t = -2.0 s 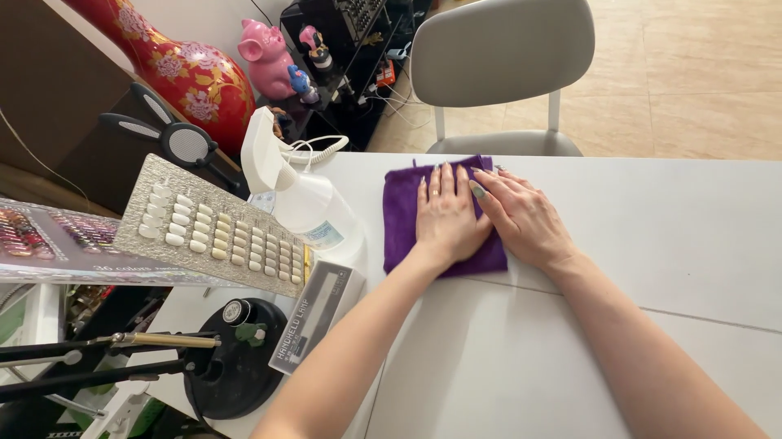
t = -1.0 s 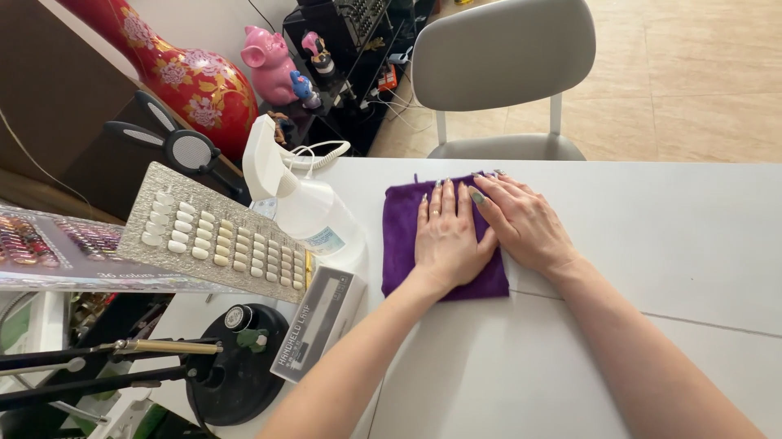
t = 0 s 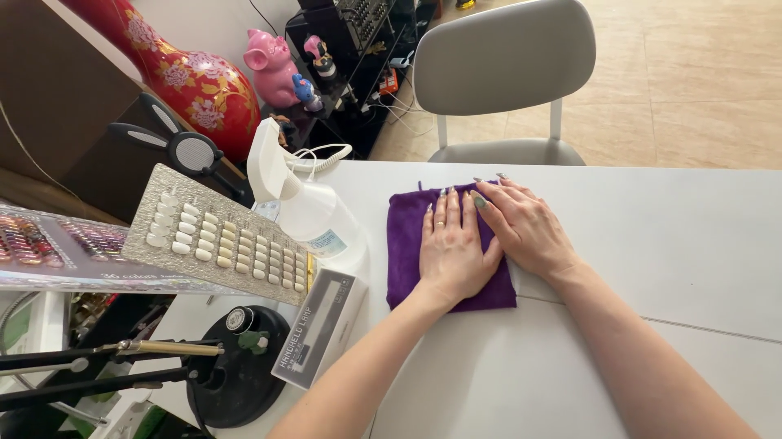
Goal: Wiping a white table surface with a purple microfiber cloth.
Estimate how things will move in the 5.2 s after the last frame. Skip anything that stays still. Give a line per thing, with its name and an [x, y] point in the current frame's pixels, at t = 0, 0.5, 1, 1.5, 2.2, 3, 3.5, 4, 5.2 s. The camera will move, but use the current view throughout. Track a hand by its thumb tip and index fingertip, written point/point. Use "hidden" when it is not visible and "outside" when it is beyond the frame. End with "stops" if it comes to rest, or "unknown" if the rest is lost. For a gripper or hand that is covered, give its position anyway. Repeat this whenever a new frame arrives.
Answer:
purple microfiber cloth: [450, 248] [451, 253] [453, 240] [453, 231] [451, 244] [441, 220] [432, 222] [436, 228] [453, 224]
left hand: [501, 237]/[464, 191] [504, 243]/[465, 195] [501, 230]/[463, 184] [500, 219]/[466, 176] [499, 230]/[464, 187] [483, 203]/[450, 168] [476, 200]/[438, 170] [481, 206]/[440, 174] [494, 214]/[468, 172]

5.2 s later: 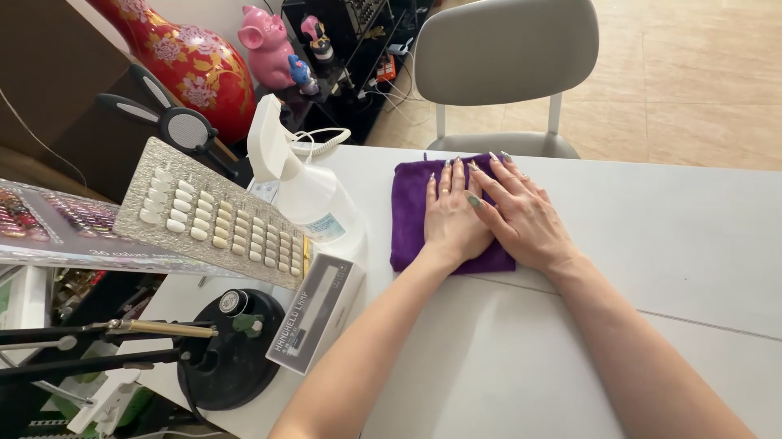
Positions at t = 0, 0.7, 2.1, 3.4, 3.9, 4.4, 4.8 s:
purple microfiber cloth: [452, 216] [458, 253] [478, 246] [525, 258] stops
left hand: [495, 208]/[469, 164] [513, 247]/[482, 191] [417, 187]/[418, 173] [462, 214]/[448, 176] [467, 213]/[436, 174] [466, 210]/[441, 175] [464, 211]/[441, 178]
right hand: [476, 205]/[478, 171] [480, 206]/[479, 169] [423, 262]/[427, 207] [465, 269]/[473, 209] [455, 272]/[470, 205] [463, 264]/[473, 199] [460, 270]/[462, 209]

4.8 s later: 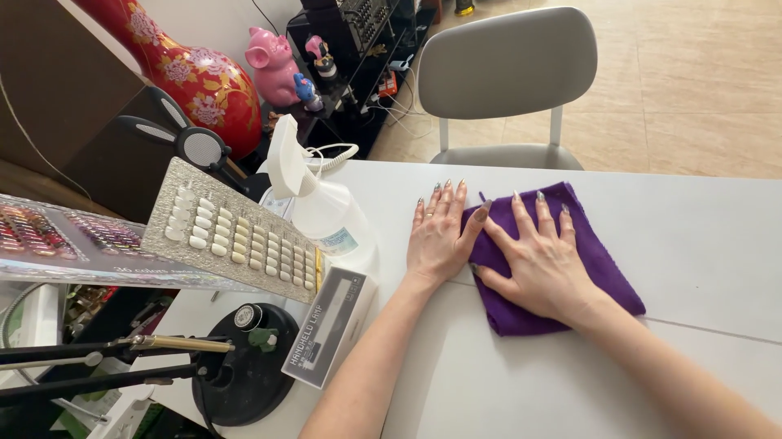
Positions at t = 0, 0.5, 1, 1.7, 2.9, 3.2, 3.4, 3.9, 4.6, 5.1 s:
purple microfiber cloth: [547, 261] [552, 267] [556, 272] [564, 270] [579, 255] [579, 256] [576, 265] [584, 257] [545, 274] [553, 265]
right hand: [482, 272]/[482, 213] [484, 279]/[489, 216] [487, 282]/[489, 218] [492, 280]/[503, 219] [512, 251]/[540, 196] [508, 251]/[536, 197] [524, 279]/[539, 214] [510, 267]/[522, 205] [494, 285]/[502, 215] [499, 266]/[515, 205]

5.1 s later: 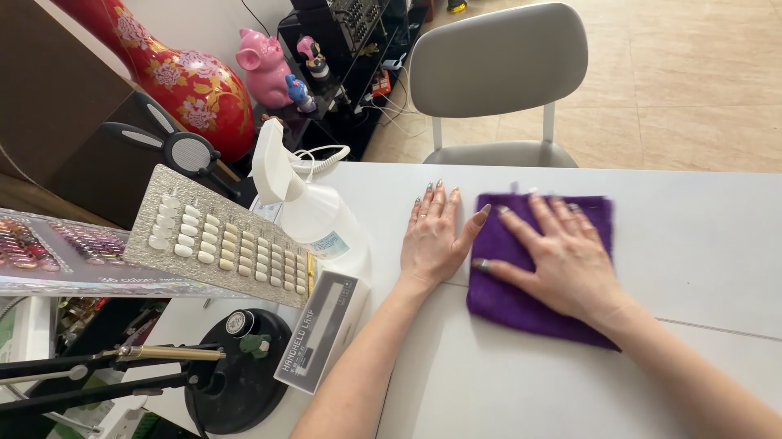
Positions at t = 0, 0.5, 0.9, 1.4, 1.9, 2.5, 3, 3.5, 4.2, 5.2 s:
purple microfiber cloth: [542, 267] [552, 258] [543, 265] [551, 257] [562, 255] [531, 270] [534, 261] [538, 265] [548, 279] [558, 266]
left hand: [484, 217]/[452, 188] [484, 218]/[453, 189] [483, 216]/[453, 187] [484, 219]/[453, 189] [483, 216]/[454, 191] [452, 201]/[453, 192] [460, 201]/[452, 191] [468, 206]/[453, 191] [471, 209]/[455, 194] [483, 213]/[456, 192]
right hand: [488, 270]/[503, 206] [495, 260]/[501, 205] [489, 272]/[492, 214] [493, 263]/[498, 208] [500, 257]/[511, 202] [477, 287]/[474, 231] [478, 272]/[482, 224] [479, 274]/[484, 220] [489, 289]/[496, 232] [497, 272]/[505, 214]

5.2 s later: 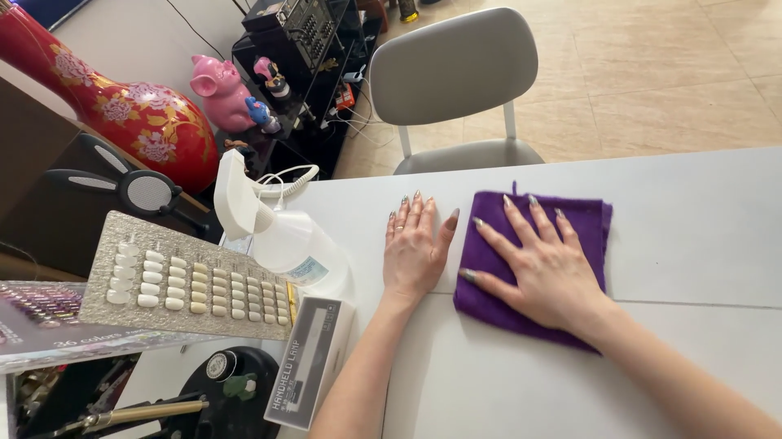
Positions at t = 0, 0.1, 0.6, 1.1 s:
purple microfiber cloth: [534, 266] [532, 244] [540, 249] [561, 251]
left hand: [455, 220]/[428, 199] [456, 217]/[428, 196] [464, 217]/[448, 200] [459, 216]/[446, 200]
right hand: [476, 278]/[477, 218] [474, 253]/[480, 198] [481, 256]/[488, 201] [501, 260]/[504, 204]

